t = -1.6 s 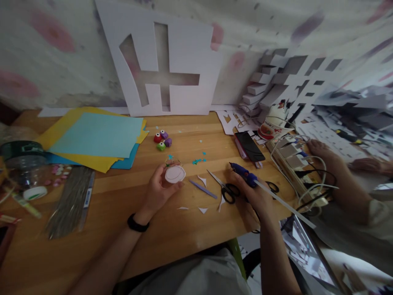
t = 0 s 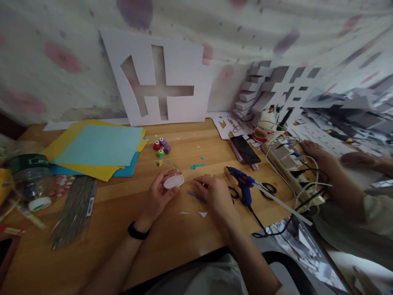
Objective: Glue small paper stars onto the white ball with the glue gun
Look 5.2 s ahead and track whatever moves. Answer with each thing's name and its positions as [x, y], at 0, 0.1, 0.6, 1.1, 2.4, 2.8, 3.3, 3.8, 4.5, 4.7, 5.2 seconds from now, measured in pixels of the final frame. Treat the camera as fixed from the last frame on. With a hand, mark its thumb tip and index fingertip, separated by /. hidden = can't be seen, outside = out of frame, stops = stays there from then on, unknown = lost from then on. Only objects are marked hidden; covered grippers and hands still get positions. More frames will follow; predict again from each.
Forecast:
white round craft base with wire stems: [173, 181] [173, 179] [173, 180] [168, 175] stops
metal tweezers: [195, 195] [195, 195] [195, 195] [196, 197] [206, 163] [202, 160] [203, 160] [204, 162] [203, 164] [204, 164] [200, 163]
left hand: [179, 185]/[174, 169] [179, 184]/[174, 169] [176, 183]/[174, 169] [175, 178]/[170, 167] stops
right hand: [195, 180]/[192, 179] [201, 172]/[198, 173] [199, 178]/[198, 177] [203, 200]/[204, 203] [210, 169]/[209, 175] [206, 167]/[207, 169] [208, 166]/[208, 170] [207, 167]/[208, 171] [208, 170]/[208, 173] [205, 169]/[206, 173] [200, 171]/[202, 175]

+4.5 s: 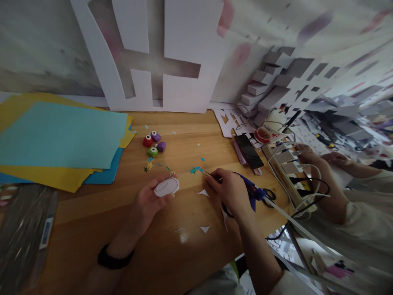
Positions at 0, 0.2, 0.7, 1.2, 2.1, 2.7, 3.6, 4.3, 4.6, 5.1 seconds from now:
metal tweezers: [212, 177] [212, 176] [213, 180] [195, 190] [193, 189] [193, 191] [200, 187] outside [219, 206] [202, 213]
small blue paper star: [201, 170] [202, 170] [201, 174] [177, 186] [174, 185] [173, 185] [174, 184] [172, 180] [170, 180] [178, 180]
left hand: [172, 193]/[170, 175] [172, 193]/[170, 175] [174, 194]/[171, 175] [176, 198]/[174, 177] [178, 199]/[175, 178] [177, 200]/[176, 177] [178, 200]/[176, 178] [176, 198]/[174, 180] [174, 197]/[172, 179] [182, 199]/[175, 178]
right hand: [210, 176]/[210, 179] [207, 175]/[207, 179] [204, 179]/[205, 184] [181, 197]/[190, 198] [176, 200]/[184, 195] [179, 201]/[185, 198] [190, 186]/[191, 189] [358, 177]/[359, 189] [214, 203]/[214, 203] [197, 212]/[192, 210]

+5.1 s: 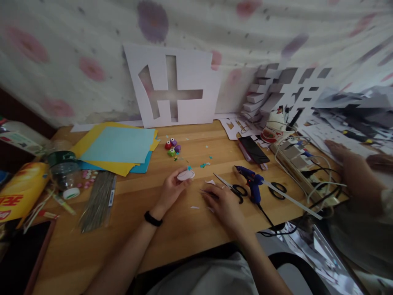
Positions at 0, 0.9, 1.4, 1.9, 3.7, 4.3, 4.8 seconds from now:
left hand: [192, 179]/[188, 168] [196, 183]/[193, 173] [190, 177]/[190, 171] [189, 178]/[185, 168] [183, 175]/[182, 168] [186, 182]/[185, 169] [189, 186]/[188, 171]
right hand: [206, 194]/[202, 193] [189, 173]/[189, 178] [281, 171]/[290, 179] [216, 175]/[218, 174] outside/[326, 201] [193, 170]/[193, 180] [189, 172]/[192, 179]

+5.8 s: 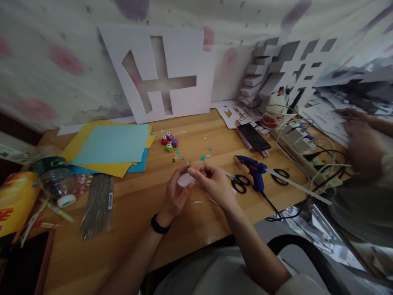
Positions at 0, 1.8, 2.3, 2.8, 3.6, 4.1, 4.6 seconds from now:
white round craft base with wire stems: [186, 179] [183, 174] [182, 175] [180, 172] [179, 174] [179, 175] [186, 178]
blue hot glue gun: [254, 168] [254, 168] [266, 169] [276, 169] [241, 188] [236, 186] [235, 186]
small blue paper star: hidden [188, 167] hidden hidden [169, 169] hidden hidden
left hand: [191, 183]/[189, 167] [191, 176]/[185, 166] [194, 178]/[186, 168] [188, 174]/[182, 164] [193, 178]/[175, 167] [193, 179]/[182, 168] [197, 184]/[189, 172]
right hand: [188, 169]/[195, 176] [254, 189]/[267, 209] unknown

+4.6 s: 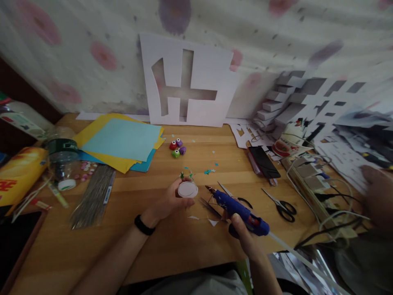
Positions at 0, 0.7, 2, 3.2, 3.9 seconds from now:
white round craft base with wire stems: [187, 189] [191, 191] [191, 191] [191, 190] [182, 180]
blue hot glue gun: [238, 211] [231, 209] [232, 210] [239, 206] [265, 195]
left hand: [198, 200]/[192, 184] [199, 205]/[193, 183] [199, 205]/[193, 184] [197, 202]/[195, 183] [186, 186]/[184, 172]
right hand: [232, 213]/[224, 215] [222, 208]/[227, 222] [221, 209]/[229, 223] [229, 204]/[231, 213] [261, 222]/[274, 234]

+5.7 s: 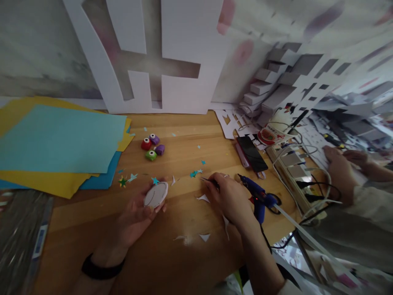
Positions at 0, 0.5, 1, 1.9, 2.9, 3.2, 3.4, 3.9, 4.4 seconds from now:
white round craft base with wire stems: [156, 195] [157, 198] [156, 218] [146, 208] [139, 208] [153, 230] [162, 239] [166, 228] [169, 232]
metal tweezers: [212, 183] [221, 191] [199, 217] [228, 225] [204, 235] [204, 242] [204, 248] [204, 274] hidden
small blue paper star: [155, 181] [156, 181] [153, 197] [143, 189] [131, 190] [150, 209] [162, 219] [167, 209] [178, 214]
left hand: [150, 208]/[161, 182] [153, 211]/[162, 185] [141, 238]/[169, 196] [130, 225]/[159, 189] [115, 233]/[151, 188] [133, 261]/[167, 205] [145, 272]/[173, 212] [153, 256]/[175, 206] [166, 253]/[176, 205]
right hand: [209, 182]/[210, 186] [214, 189]/[213, 191] [188, 216]/[184, 210] [224, 222]/[216, 218] [196, 230]/[196, 230] [186, 239]/[191, 214] [180, 222]/[169, 216] [189, 230]/[177, 223] [184, 234]/[177, 241]

